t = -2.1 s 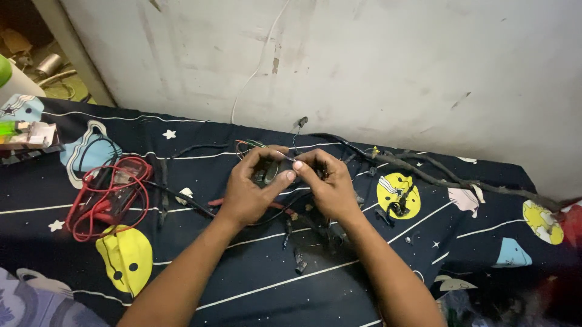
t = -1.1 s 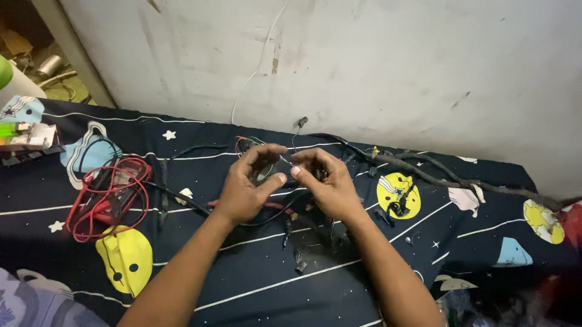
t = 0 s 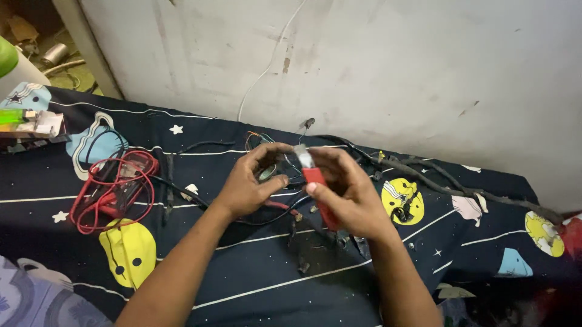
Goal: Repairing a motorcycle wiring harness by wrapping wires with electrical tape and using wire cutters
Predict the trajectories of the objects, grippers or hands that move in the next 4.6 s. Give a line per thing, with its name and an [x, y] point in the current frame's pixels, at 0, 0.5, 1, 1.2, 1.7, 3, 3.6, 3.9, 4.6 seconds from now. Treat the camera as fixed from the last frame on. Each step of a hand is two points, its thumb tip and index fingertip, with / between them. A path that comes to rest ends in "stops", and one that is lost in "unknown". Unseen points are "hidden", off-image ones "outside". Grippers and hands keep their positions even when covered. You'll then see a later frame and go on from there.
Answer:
left hand: [289, 183]/[292, 150] [289, 185]/[292, 150] [290, 185]/[294, 150] [288, 188]/[291, 151] [290, 191]/[292, 148] [294, 197]/[296, 142] [291, 199]/[296, 145] stops
right hand: [306, 190]/[311, 150] [297, 192]/[304, 167] [300, 183]/[301, 175] [302, 189]/[300, 186] [304, 187]/[303, 181] [301, 191]/[297, 183] [298, 188]/[295, 183] [301, 190]/[298, 188] [303, 190]/[302, 188]

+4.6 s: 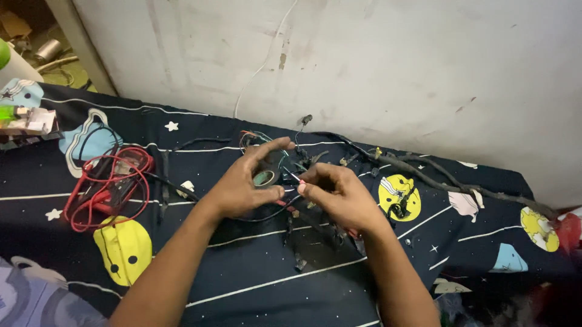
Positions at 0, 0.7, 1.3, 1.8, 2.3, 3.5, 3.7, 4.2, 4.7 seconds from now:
black electrical tape roll: [265, 176] [269, 181] [272, 185] [275, 187] [273, 184] [234, 158] [222, 143] [218, 146] [252, 163]
red utility knife: [307, 187] [329, 162] [332, 162] [329, 168] [331, 169] [331, 179] [330, 184] [349, 169] [341, 172]
motorcycle wiring harness: [296, 170] [302, 164] [305, 164] [305, 166] [309, 162] [308, 170] [304, 175] [326, 156] [322, 159]
left hand: [285, 197]/[292, 141] [290, 204]/[297, 144] [296, 206]/[303, 146] [299, 210]/[306, 149] [293, 205]/[292, 136] [236, 154]/[231, 109] [234, 154]/[223, 114] [233, 143]/[211, 98] [272, 174]/[255, 112]
right hand: [300, 187]/[299, 185] [311, 164]/[327, 136] [305, 168]/[318, 158] [303, 176]/[317, 172] [307, 173]/[321, 173] [307, 180]/[314, 179] [302, 184]/[308, 184] [326, 166]/[331, 164] [319, 170]/[324, 168]

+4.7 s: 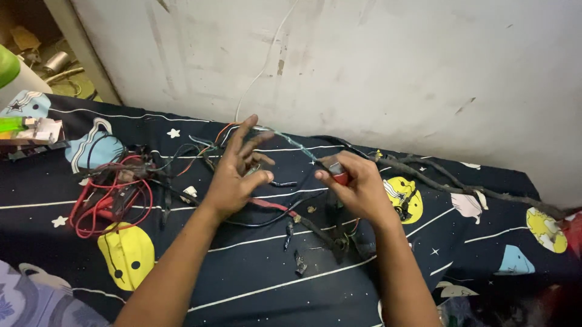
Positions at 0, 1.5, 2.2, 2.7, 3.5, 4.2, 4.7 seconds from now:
black electrical tape roll: [252, 170] [264, 173] [258, 173] [270, 174] [279, 176] [254, 167] [277, 173]
red utility knife: [339, 176] [338, 165] [339, 170] [325, 172] [317, 177] [334, 182] [324, 179]
motorcycle wiring harness: [320, 164] [332, 157] [326, 159] [307, 160] [304, 163] [312, 159] [311, 162]
left hand: [272, 180]/[253, 119] [270, 182]/[264, 127] [276, 184]/[256, 124] [289, 193]/[260, 126] [290, 194]/[268, 129] [275, 178]/[252, 127] [291, 192]/[263, 132]
right hand: [317, 175]/[322, 173] [330, 168]/[337, 157] [317, 174]/[330, 151] [290, 176]/[289, 166] [297, 173]/[301, 174] [309, 176]/[308, 180] [296, 176]/[296, 167]

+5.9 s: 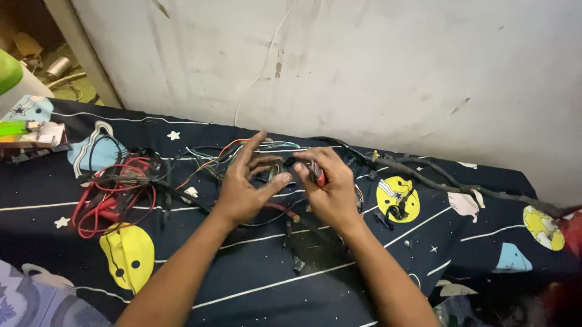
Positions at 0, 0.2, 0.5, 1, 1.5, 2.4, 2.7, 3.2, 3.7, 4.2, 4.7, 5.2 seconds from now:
red utility knife: [318, 175] [336, 170] [357, 160] [325, 168] [310, 165] [309, 168] [313, 168] [316, 163] [316, 165] [317, 167] stops
motorcycle wiring harness: [300, 161] [314, 153] [327, 162] [309, 153] [293, 154] [290, 159] [289, 158] [290, 156] [289, 158] stops
left hand: [287, 181]/[263, 135] [282, 177]/[258, 133] [281, 174]/[255, 130] [279, 172]/[254, 130] [287, 173]/[264, 135] [290, 174]/[273, 152] [287, 171]/[270, 154] [294, 180]/[275, 155] [288, 177]/[270, 155] [288, 176]/[272, 154] stops
right hand: [295, 165]/[294, 155] [316, 154]/[317, 141] [336, 147]/[337, 135] [300, 164]/[307, 155] [292, 161]/[296, 153] [295, 169]/[298, 165] [289, 165]/[289, 158] [290, 157]/[294, 162] [288, 157]/[290, 160] [288, 160]/[284, 154] [289, 162]/[284, 155] [289, 164]/[290, 161]

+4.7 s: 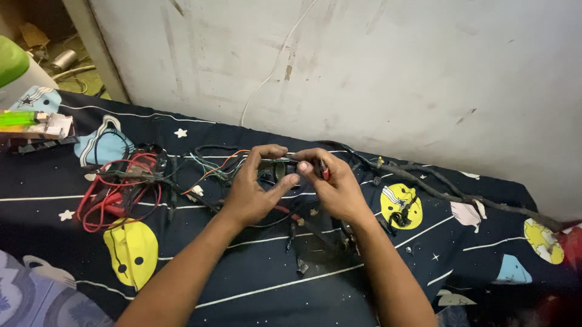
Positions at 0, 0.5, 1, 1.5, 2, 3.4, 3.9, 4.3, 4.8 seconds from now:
black electrical tape roll: [280, 170] [279, 168] [288, 147] [288, 146] [294, 150] [289, 176] [283, 172] [294, 155] [294, 157]
red utility knife: [325, 172] [324, 172] [323, 174] [321, 177] [320, 180] [324, 178] [325, 181] [324, 182] [320, 183]
motorcycle wiring harness: [296, 162] [295, 162] [295, 166] [295, 168] [295, 171] [299, 168] [298, 171] [298, 172] [295, 175]
left hand: [295, 178]/[280, 155] [292, 175]/[277, 154] [286, 170]/[271, 155] [285, 169]/[269, 158] [285, 171]/[271, 158] [290, 187]/[277, 145] [288, 183]/[280, 148] [285, 181]/[277, 138] [287, 181]/[270, 137]
right hand: [298, 164]/[293, 156] [298, 165]/[298, 162] [295, 169]/[297, 169] [295, 173]/[296, 171] [300, 177]/[301, 176] [301, 170]/[301, 168] [301, 174]/[298, 174] [301, 175]/[298, 176] [296, 179]/[298, 183]

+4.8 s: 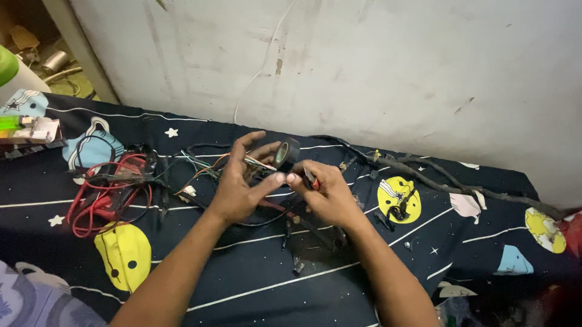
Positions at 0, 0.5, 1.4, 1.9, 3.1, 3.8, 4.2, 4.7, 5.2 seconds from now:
black electrical tape roll: [286, 154] [287, 154] [275, 191] [283, 178] [290, 154] [291, 158] [288, 176] [277, 196] [284, 177]
left hand: [281, 180]/[262, 135] [278, 175]/[263, 136] [276, 177]/[257, 129] [281, 183]/[265, 134] [279, 175]/[262, 131] [273, 182]/[260, 133] [264, 175]/[259, 128] [280, 178]/[262, 133] [286, 180]/[280, 154]

